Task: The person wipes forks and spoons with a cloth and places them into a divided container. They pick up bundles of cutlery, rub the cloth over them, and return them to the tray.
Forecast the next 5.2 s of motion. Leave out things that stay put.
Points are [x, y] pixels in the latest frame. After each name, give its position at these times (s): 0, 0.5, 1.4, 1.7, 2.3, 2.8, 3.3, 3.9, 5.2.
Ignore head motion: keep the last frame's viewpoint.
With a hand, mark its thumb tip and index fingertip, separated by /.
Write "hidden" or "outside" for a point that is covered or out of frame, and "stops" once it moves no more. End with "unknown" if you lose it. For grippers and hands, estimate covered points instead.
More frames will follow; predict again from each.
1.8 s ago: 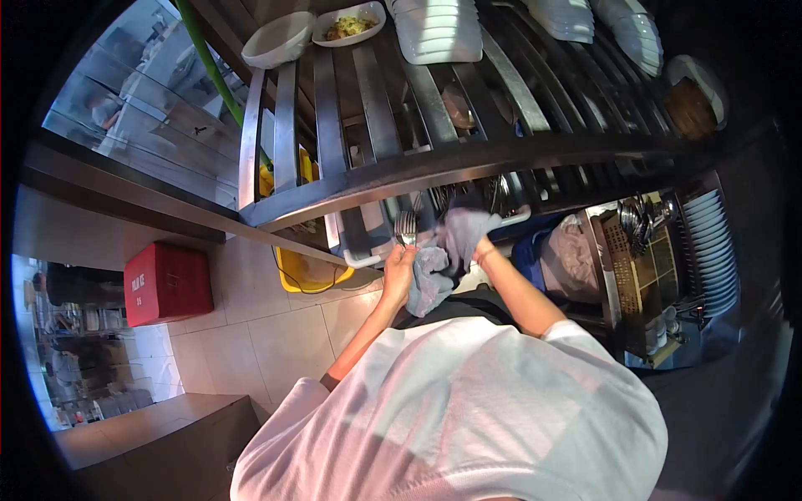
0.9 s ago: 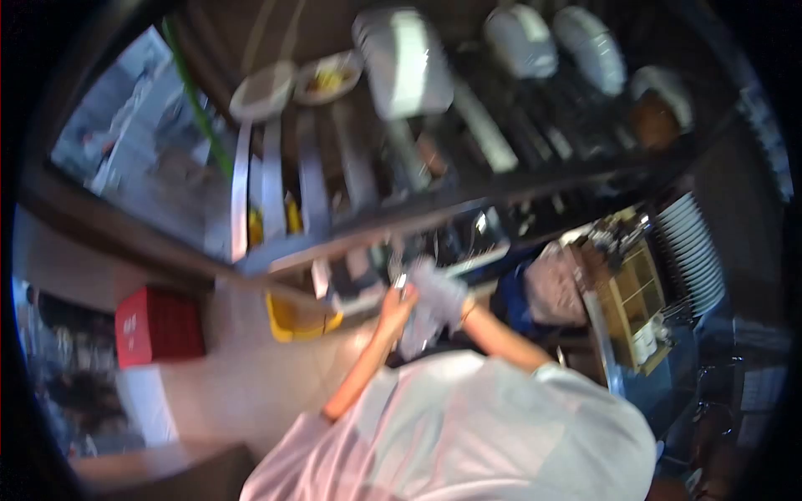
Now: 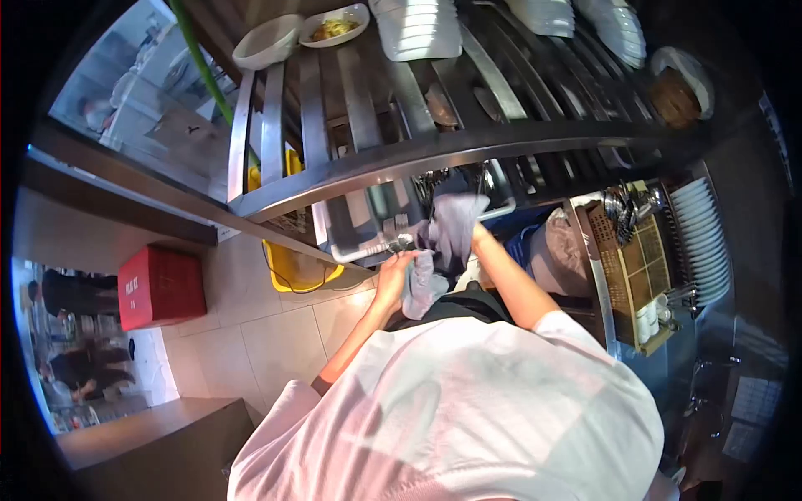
grey cloth: [444, 244] [441, 244] [446, 261] [484, 255] [578, 316] [595, 329] [581, 376] [599, 367] [445, 165]
bunch of steel forks: [399, 239] [413, 249] [428, 269] [431, 236] [437, 173] [436, 170] [397, 174] hidden hidden
left hand: [411, 251]/[421, 250] [423, 261]/[430, 267] [431, 275]/[439, 283] [437, 207]/[447, 220] [468, 144]/[462, 141] [469, 143]/[460, 135] [416, 166]/[403, 161] [435, 172]/[426, 166] [654, 234]/[654, 215]
right hand: [438, 219]/[436, 211] [433, 231]/[430, 221] [442, 237]/[449, 238] [505, 222]/[498, 231] [590, 289]/[583, 287] [596, 309]/[589, 308] [574, 351]/[568, 349] [600, 332]/[586, 350] [637, 195]/[635, 180]

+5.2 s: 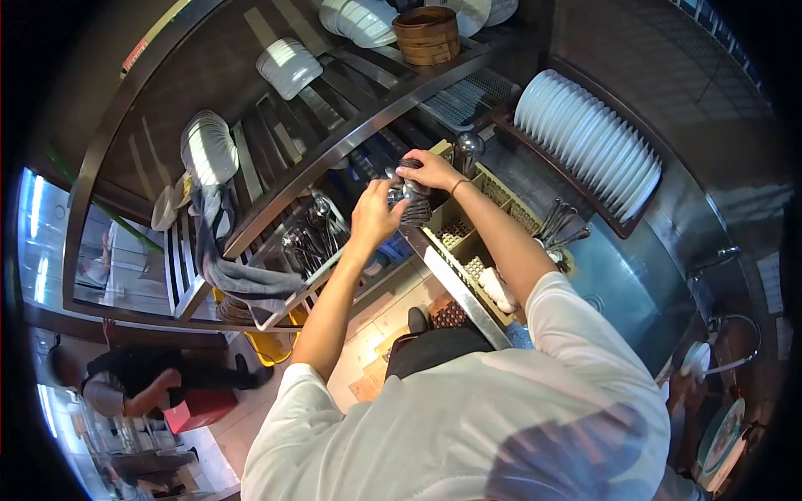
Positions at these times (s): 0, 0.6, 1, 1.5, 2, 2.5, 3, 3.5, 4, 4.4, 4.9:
small stack of steel forks: hidden hidden hidden hidden hidden hidden hidden [383, 196] [338, 171] [412, 189] [415, 188]
left hand: [409, 200]/[398, 183] [442, 202]/[433, 159] [440, 195]/[443, 169] [425, 170]/[417, 156] [419, 169]/[411, 148] [400, 180]/[401, 167] [383, 210]/[379, 190] [376, 187]/[372, 191] [315, 157]/[319, 164] [389, 174]/[392, 176] [397, 205]/[382, 163]
right hand: [404, 169]/[410, 154] [430, 162]/[435, 156] [437, 171]/[446, 163] [434, 171]/[440, 163] [422, 236]/[434, 193] [412, 222]/[424, 181] [414, 213]/[412, 182] [411, 200]/[408, 181] [403, 222]/[418, 170] [427, 193]/[426, 187] [424, 184]/[414, 178]

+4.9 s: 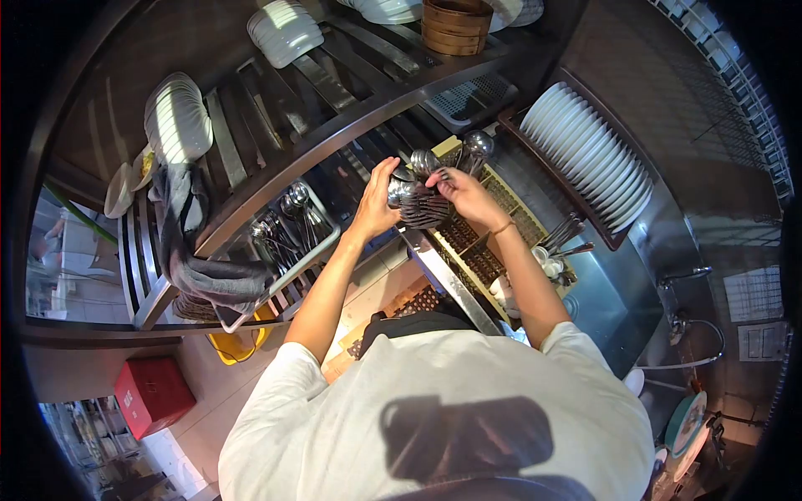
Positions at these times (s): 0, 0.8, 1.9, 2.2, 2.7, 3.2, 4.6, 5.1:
bunch of large steel spoons: [410, 180] [408, 179] [405, 182] [411, 178] [420, 162] [425, 141] [494, 125] [546, 167]
left hand: [411, 203]/[403, 155] [404, 174]/[401, 160] [419, 178]/[406, 169] [415, 168]/[402, 160] [425, 139]/[417, 139] [429, 124]/[409, 114] [485, 135]/[473, 102] [435, 186]/[426, 182]
right hand: [447, 184]/[435, 176] [425, 163]/[412, 156] [432, 171]/[421, 174] [429, 157]/[417, 167] [419, 182]/[419, 141] [428, 142]/[432, 117] [481, 130]/[481, 123] [530, 161]/[534, 160]

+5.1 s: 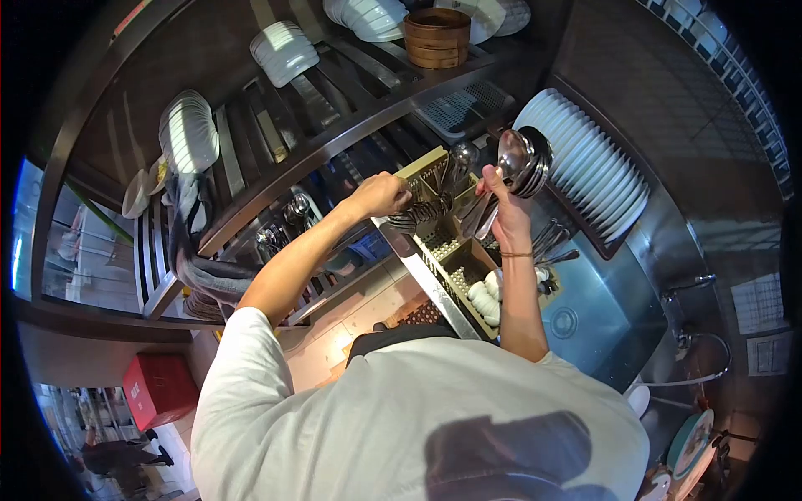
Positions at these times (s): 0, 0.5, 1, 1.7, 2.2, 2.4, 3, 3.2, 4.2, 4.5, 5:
grey cloth: [197, 261] [197, 261] [190, 271] [209, 379] [282, 463] [286, 470] [247, 425] [238, 416] [306, 467] [270, 428] [239, 470]
bunch of large steel spoons: [515, 172] [388, 153] [306, 279] [273, 372] [340, 427] [374, 418] [416, 423] [405, 428] [301, 407] [200, 357] [128, 460]
left hand: [411, 195]/[405, 192] [342, 110]/[344, 129] [180, 233]/[164, 237] [206, 367]/[216, 357] [260, 444]/[270, 431] [241, 453]/[245, 438] [214, 393]/[216, 377] [204, 373]/[206, 357] [338, 440]/[351, 424] [250, 404]/[253, 385] [154, 460]/[153, 449]
right hand: [489, 165]/[497, 164] [388, 172]/[389, 141] [287, 292]/[287, 288] [263, 386]/[264, 372] [336, 443]/[331, 425] [362, 434]/[360, 422] [402, 437]/[404, 418] [393, 439]/[394, 421] [286, 460]/[269, 423] [340, 441]/[330, 419] [389, 420]/[396, 414]

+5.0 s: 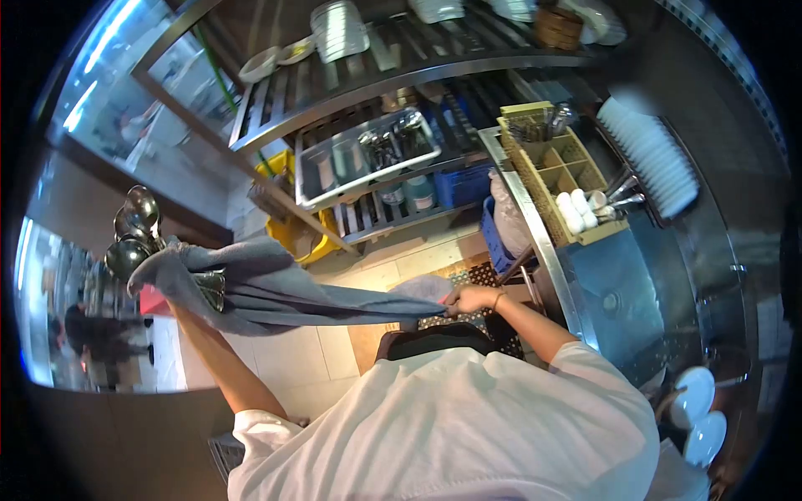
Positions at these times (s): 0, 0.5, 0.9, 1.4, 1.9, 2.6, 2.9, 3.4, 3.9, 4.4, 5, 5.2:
grey cloth: [276, 291] [393, 331] [398, 244] [317, 211] [294, 193] [315, 186] [305, 174] [346, 191] [329, 185] [336, 192] [334, 185] [333, 195]
bunch of large steel spoons: [140, 238] [209, 294] [312, 255] [304, 213] [295, 188] [293, 192] [292, 199] [301, 193] [297, 197] [301, 192] stops
large steel spoon: hidden hidden hidden hidden hidden [295, 168] [309, 174] [329, 184] [334, 173] [339, 163] stops
left hand: [174, 250]/[179, 241] [228, 300]/[232, 299] [322, 277]/[331, 272] [319, 224]/[325, 221] [303, 200]/[308, 196] [306, 193]/[312, 188] [306, 195]/[317, 190] [314, 210]/[317, 206] [312, 205]/[312, 197] [318, 201]/[323, 193] stops
right hand: [451, 309]/[459, 308] [470, 322]/[437, 311] [378, 249]/[372, 231] [289, 202]/[298, 184] [269, 177]/[270, 160] [294, 178]/[292, 158] [282, 157]/[284, 139] [345, 180]/[342, 179] [324, 170]/[324, 165] [336, 173]/[336, 170] [328, 168]/[334, 167] [331, 175]/[336, 173]

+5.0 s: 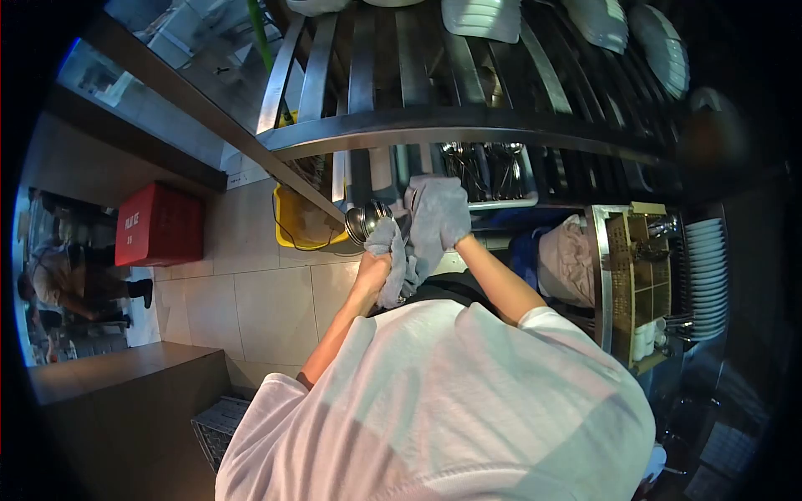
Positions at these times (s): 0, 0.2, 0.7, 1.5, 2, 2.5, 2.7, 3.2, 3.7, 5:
grey cloth: [421, 232] [414, 243] [406, 227] [413, 248] [401, 234] [417, 234] [408, 236] [412, 231] [403, 256] [390, 237]
bunch of large steel spoons: [370, 225] [371, 223] [356, 220] [361, 237] [348, 227] [341, 224] [344, 220] [353, 229] [357, 229] [348, 233]
large steel spoon: [425, 195] [424, 197] [417, 161] hidden hidden hidden [404, 158] [404, 158] [404, 158] hidden
large steel spoon: hidden hidden hidden hidden hidden [409, 193] [416, 189] [415, 193] [415, 197] [367, 198]
left hand: [395, 252]/[403, 239] [395, 247]/[401, 234] [380, 235]/[386, 231] [391, 253]/[392, 243] [367, 251]/[385, 247] [366, 240]/[373, 232] [366, 241]/[373, 234] [377, 243]/[384, 239] [378, 246]/[385, 237] [377, 251]/[377, 242]
right hand: [417, 203]/[425, 203] [413, 207]/[421, 207] [404, 201]/[412, 200] [400, 228]/[405, 218] [396, 208]/[403, 196] [420, 200]/[424, 190] [411, 214]/[413, 205] [412, 190]/[404, 186] [398, 226]/[402, 226] [373, 215]/[380, 208]

